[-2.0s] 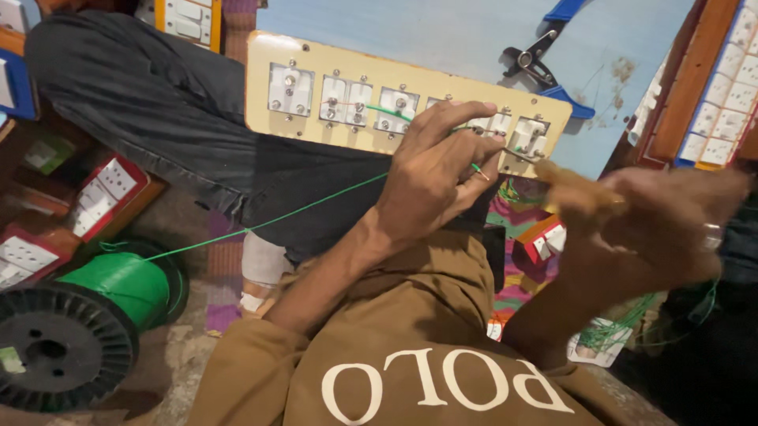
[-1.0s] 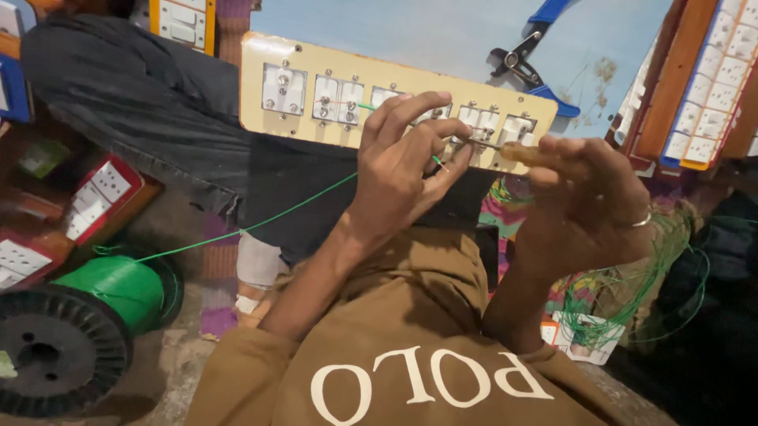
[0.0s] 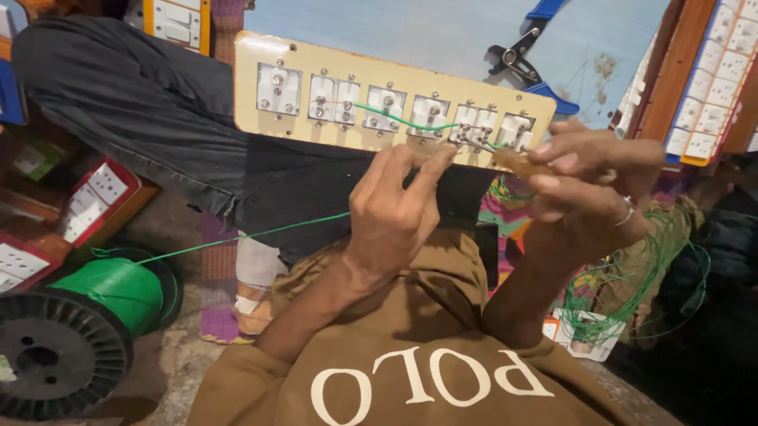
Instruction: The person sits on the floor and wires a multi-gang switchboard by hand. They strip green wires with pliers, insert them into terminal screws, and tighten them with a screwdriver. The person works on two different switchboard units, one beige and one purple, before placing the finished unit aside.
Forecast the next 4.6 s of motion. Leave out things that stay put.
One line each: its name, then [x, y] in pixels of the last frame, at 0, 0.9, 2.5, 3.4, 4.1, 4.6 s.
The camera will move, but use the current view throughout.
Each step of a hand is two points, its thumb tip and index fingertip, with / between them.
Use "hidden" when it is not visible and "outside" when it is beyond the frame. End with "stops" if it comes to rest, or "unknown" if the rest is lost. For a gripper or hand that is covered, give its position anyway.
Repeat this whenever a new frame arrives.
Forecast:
wooden-handled screwdriver: [512, 160] [508, 154] [433, 65] stops
blue-handled wire stripper pliers: [521, 59] [521, 59] [551, 35] [415, 190] [468, 192] [486, 189]
long green wire: [255, 234] [255, 230] [254, 232] [216, 210] [213, 204] [246, 202]
left hand: [427, 177]/[450, 143] [445, 161]/[457, 130] [459, 149]/[459, 130] [395, 153]/[387, 142] [418, 179]/[377, 202] [440, 153]/[442, 146]
right hand: [538, 181]/[546, 173] [524, 180]/[553, 160] [550, 53]/outside [400, 193]/[400, 189] [431, 216]/[428, 193] [467, 195]/[505, 155]

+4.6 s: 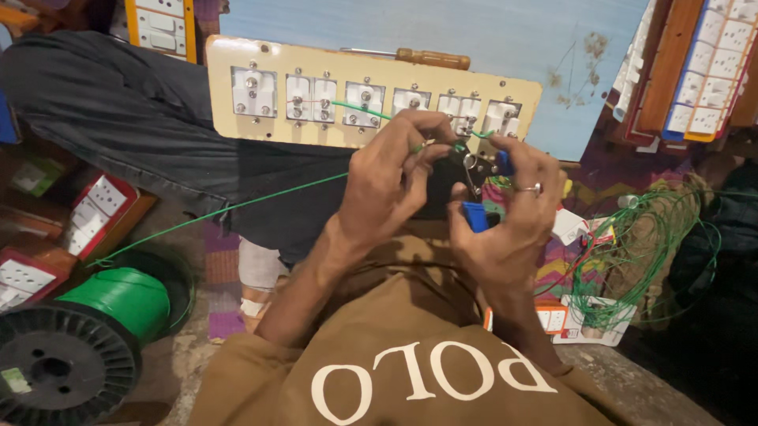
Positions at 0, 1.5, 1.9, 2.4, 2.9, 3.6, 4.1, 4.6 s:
wooden-handled screwdriver: [415, 57] [535, 93] [477, 137] [468, 144] [572, 182] [478, 188] [483, 186] [496, 171]
blue-handled wire stripper pliers: [478, 180] [508, 40] stops
beige multi-gang switchboard: [373, 98] [411, 105] stops
long green wire: [237, 207] [220, 204] stops
left hand: [431, 146]/[431, 139] [439, 144]/[425, 123] [440, 139]/[428, 123] [441, 142]/[430, 122] [452, 136]/[425, 121] [417, 124]/[401, 130] [416, 126]/[403, 132] [416, 133]/[400, 141]
right hand: [462, 187]/[496, 144] [554, 95]/[610, 58] [525, 168]/[556, 132] [484, 151]/[500, 154] [541, 165]/[547, 151] [441, 149]/[454, 139] [445, 147]/[455, 137] [443, 143]/[457, 126]

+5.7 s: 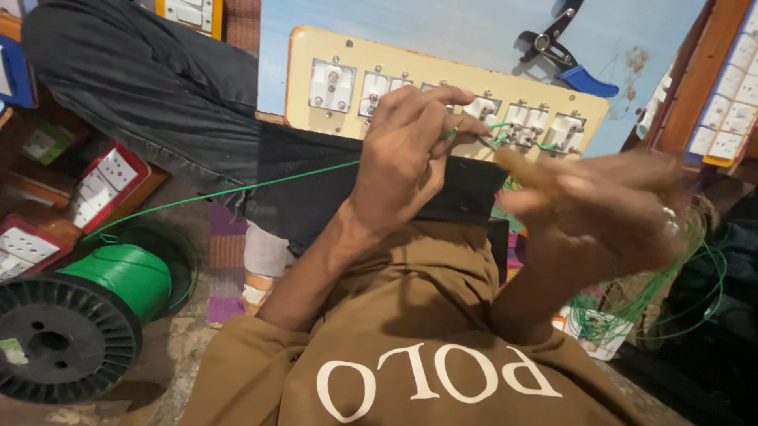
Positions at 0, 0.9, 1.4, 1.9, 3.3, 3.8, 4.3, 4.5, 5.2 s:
wooden-handled screwdriver: [519, 164] [518, 151] [500, 161] [525, 160] [493, 153] [507, 141] [490, 139] [488, 141] [500, 143]
beige multi-gang switchboard: [445, 97] [445, 97] [445, 97] [445, 97] [468, 104] stops
long green wire: [237, 189] [242, 187] [247, 187] [207, 197] [224, 192] [215, 195] stops
left hand: [443, 134]/[467, 123] [471, 148]/[454, 131] [468, 146]/[459, 128] [437, 143]/[397, 131] [458, 140]/[448, 125] [421, 169]/[410, 155] [415, 161]/[435, 127] [418, 154]/[434, 124] [437, 147]/[446, 115]
right hand: [547, 199]/[569, 173] [564, 167]/[578, 159] [551, 189]/[547, 154] [571, 179]/[622, 141] [491, 186]/[526, 160] [543, 138]/[546, 146] [532, 151]/[528, 151] [527, 151]/[523, 153] [544, 174]/[573, 157]

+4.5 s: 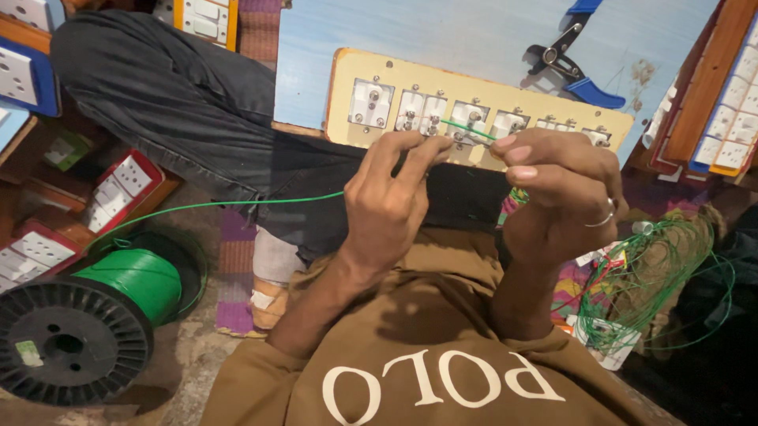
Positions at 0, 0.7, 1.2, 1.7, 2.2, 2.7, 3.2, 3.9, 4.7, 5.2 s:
wooden-handled screwdriver: [497, 151] [510, 154] [503, 160] [485, 156] [567, 46] [465, 66] stops
blue-handled wire stripper pliers: [561, 58] [561, 58] [561, 58] [561, 58] [561, 58] [636, 25] [459, 208] [446, 213] [495, 174] [499, 164]
long green wire: [231, 202] [231, 200] [234, 200] [235, 199] [232, 201] [237, 202] [216, 202] [228, 201] [247, 202] [247, 191]
left hand: [426, 162]/[443, 134] [445, 156]/[455, 125] [445, 157]/[465, 130] [439, 145]/[458, 124] [469, 148]/[453, 127] [457, 142]/[454, 127] [404, 150]/[398, 133] [422, 186]/[418, 166] [440, 142]/[448, 121] [459, 148]/[452, 118]
right hand: [536, 162]/[532, 163] [552, 184]/[581, 167] [532, 172]/[544, 159] [527, 168]/[520, 158] [575, 91]/[569, 71] [600, 63]/outside [479, 220]/[456, 212] [431, 203]/[445, 179] [471, 177]/[516, 139] [488, 184]/[509, 130]

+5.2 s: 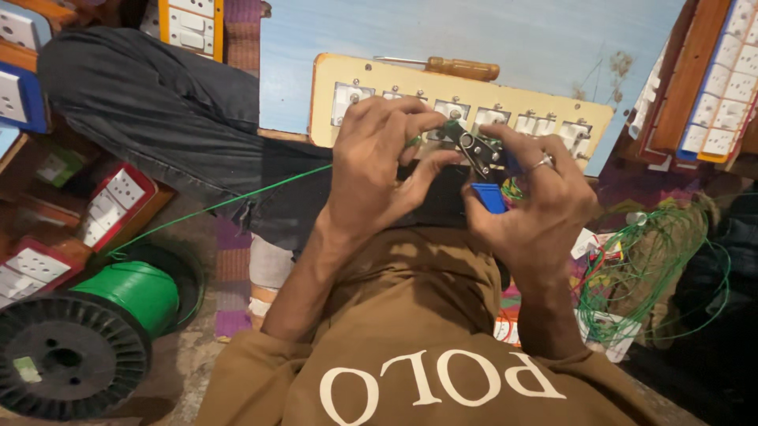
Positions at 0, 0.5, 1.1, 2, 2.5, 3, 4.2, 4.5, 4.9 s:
wooden-handled screwdriver: [445, 66] [445, 66] [551, 60] [458, 167] [455, 171] [530, 140] [452, 145] [452, 147] [477, 144]
blue-handled wire stripper pliers: [482, 161] [594, 134] [501, 40] stops
long green wire: [237, 199] [232, 204] [217, 205] [207, 203] stops
left hand: [445, 147]/[436, 118] [499, 151]/[445, 120] [436, 117]/[403, 125] [405, 127]/[411, 106] [404, 126]/[408, 103] [424, 139]/[392, 127] [422, 134]/[402, 125] [423, 132]/[404, 120] [410, 126]/[367, 139]
right hand: [476, 181]/[493, 127] [532, 158]/[594, 80] [570, 48]/[575, 22] [426, 142]/[440, 144] [425, 139]/[436, 137] [538, 130]/[595, 100] [466, 168]/[496, 154] [495, 163]/[491, 133] [484, 155]/[547, 113]

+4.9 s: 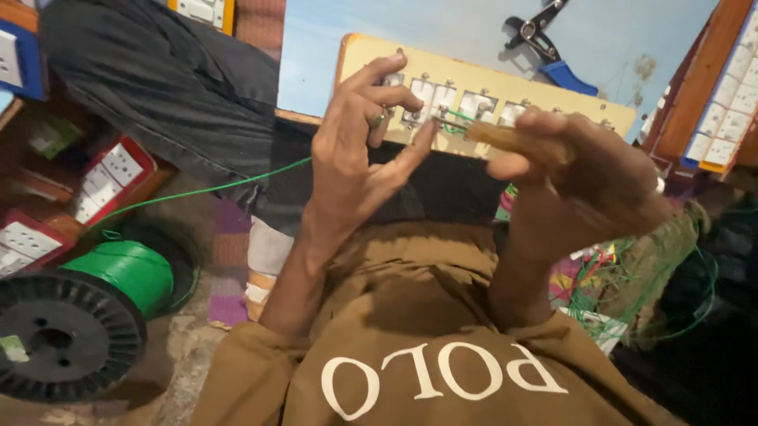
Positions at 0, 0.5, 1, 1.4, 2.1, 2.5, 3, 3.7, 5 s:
wooden-handled screwdriver: [502, 138] [459, 136] [469, 135] [462, 134] [450, 137] [443, 135] [459, 159] [452, 48] [452, 48]
blue-handled wire stripper pliers: [539, 37] [539, 37] [539, 37] [539, 37] [539, 37] [539, 37] [539, 37] [541, 7] [377, 188]
long green wire: [213, 188] [215, 188] [206, 191] [220, 212] [227, 191] [225, 196] [201, 191] [202, 191] [176, 221]
left hand: [428, 116]/[386, 126] [426, 122]/[403, 107] [384, 161]/[401, 123] [396, 151]/[408, 112] [425, 121]/[404, 100] [424, 122]/[403, 100] [443, 143]/[423, 125] [376, 136]/[344, 93] [340, 152]/[297, 125]
right hand: [506, 150]/[577, 111] [458, 166]/[486, 133] [457, 162]/[472, 150] [461, 146]/[475, 144] [454, 147]/[473, 125] [426, 171]/[470, 129] [441, 152]/[446, 130] [535, 42]/[541, 7] [364, 200]/[376, 169]

